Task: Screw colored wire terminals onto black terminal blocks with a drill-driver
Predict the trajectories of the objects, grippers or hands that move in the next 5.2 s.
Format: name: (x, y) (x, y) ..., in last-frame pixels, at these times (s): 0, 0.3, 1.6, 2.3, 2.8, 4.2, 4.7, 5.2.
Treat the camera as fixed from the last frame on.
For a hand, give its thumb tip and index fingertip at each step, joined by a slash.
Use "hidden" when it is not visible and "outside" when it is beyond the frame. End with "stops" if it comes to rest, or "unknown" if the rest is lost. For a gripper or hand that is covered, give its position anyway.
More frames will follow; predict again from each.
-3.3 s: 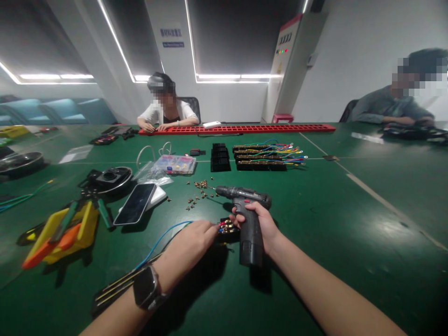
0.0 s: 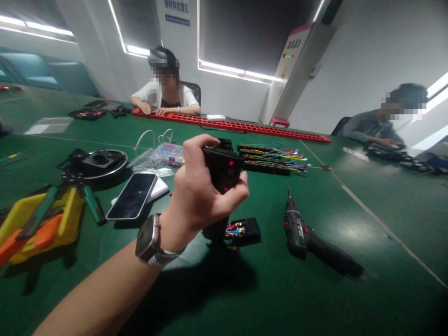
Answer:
long black busbar strip with colored wires: (221, 196) (220, 195) (195, 190) (194, 188) (227, 190) (241, 187) (232, 191) (208, 190)
left hand: (240, 179)/(223, 145) (240, 178)/(225, 145) (190, 143)/(178, 139) (186, 146)/(178, 146) (242, 190)/(236, 146) (258, 177)/(256, 140) (252, 176)/(249, 138) (218, 152)/(208, 129)

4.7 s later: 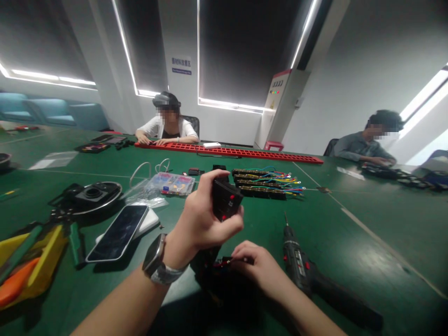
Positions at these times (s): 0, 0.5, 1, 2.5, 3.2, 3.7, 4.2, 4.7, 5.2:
black cordless drill-driver: (312, 277) (312, 277) (312, 277) (371, 299) outside (362, 321) (356, 320) (346, 307) (300, 264)
long black busbar strip with colored wires: (216, 229) (195, 225) hidden (216, 249) (210, 249) stops
small black terminal block: (237, 266) (236, 275) (234, 270) (231, 280) stops
left hand: (237, 210)/(231, 175) (205, 187)/(196, 164) unknown
right hand: (232, 264)/(232, 266) (230, 264)/(233, 267) (231, 266)/(232, 271) (331, 279)/(331, 275) outside/(319, 294) (317, 325)/(312, 275) (313, 325)/(309, 280) (304, 314)/(304, 294) (266, 286)/(271, 276)

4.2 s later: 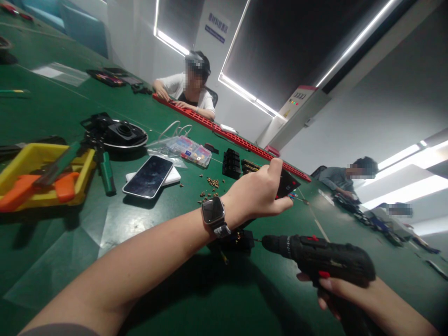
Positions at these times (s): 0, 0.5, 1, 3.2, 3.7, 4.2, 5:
black cordless drill-driver: (336, 274) (333, 266) (322, 235) (315, 237) (326, 249) (333, 257) (344, 270)
long black busbar strip with colored wires: (253, 210) (252, 209) (251, 211) (241, 200) (254, 202) (215, 202) (213, 217)
small black terminal block: (242, 241) (242, 241) (242, 241) (225, 261) (242, 276) (234, 274) (231, 269)
left hand: (289, 197)/(283, 172) (289, 197)/(282, 173) (290, 197)/(283, 173) (283, 188)/(275, 175) (278, 184)/(268, 165) (222, 172)/(214, 149) (240, 284)/(248, 258)
right hand: (317, 269)/(305, 251) (314, 263)/(302, 258) (303, 240)/(296, 239) (320, 266)/(308, 262) (329, 283)/(318, 266) unknown

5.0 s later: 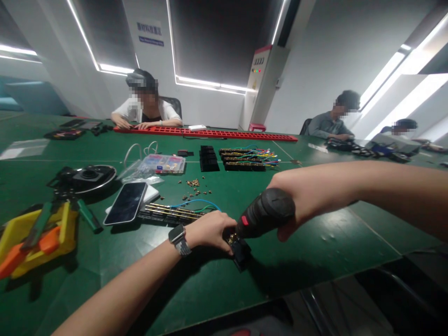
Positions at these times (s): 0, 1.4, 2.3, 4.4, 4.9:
black cordless drill-driver: (272, 211) (286, 225) hidden (279, 196) (287, 200)
long black busbar strip with colored wires: (174, 215) (166, 253) stops
small black terminal block: (239, 249) (248, 255) (248, 252) (244, 236) (244, 236)
left hand: (232, 258)/(236, 234) (244, 273)/(242, 245) (245, 269)/(240, 243) (246, 246)/(235, 233) (246, 246)/(233, 234)
right hand: (287, 245)/(273, 227) (305, 265)/(281, 243) unknown

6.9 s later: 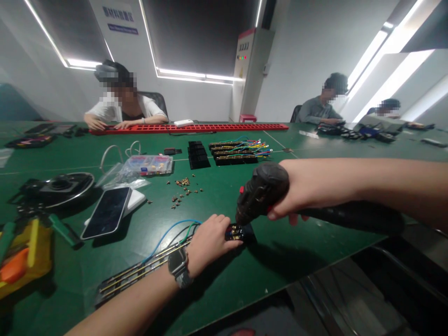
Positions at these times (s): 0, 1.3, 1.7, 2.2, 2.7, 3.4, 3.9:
black cordless drill-driver: (274, 193) (286, 195) (310, 206) (309, 233) (299, 233) (290, 217) (290, 217)
left hand: (242, 244)/(231, 231) (241, 242)/(227, 232) (241, 242)/(227, 232) (231, 251)/(226, 224) (228, 240)/(234, 234) stops
right hand: (274, 224)/(255, 212) (282, 216)/(287, 216) (302, 230)/(300, 228) (308, 227)/(297, 230) (291, 221)/(285, 220) (318, 205)/(315, 208) (318, 208)/(315, 211)

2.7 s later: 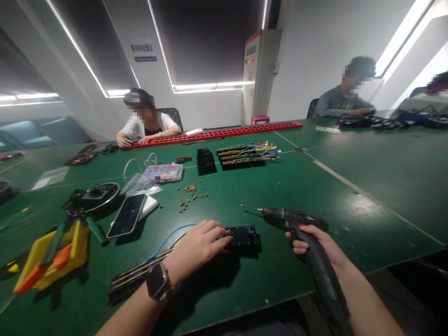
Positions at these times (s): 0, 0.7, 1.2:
black cordless drill-driver: (309, 241) (300, 223) (300, 223)
right hand: (297, 227)/(290, 226) (330, 210)/(328, 214) (332, 214)/(330, 217)

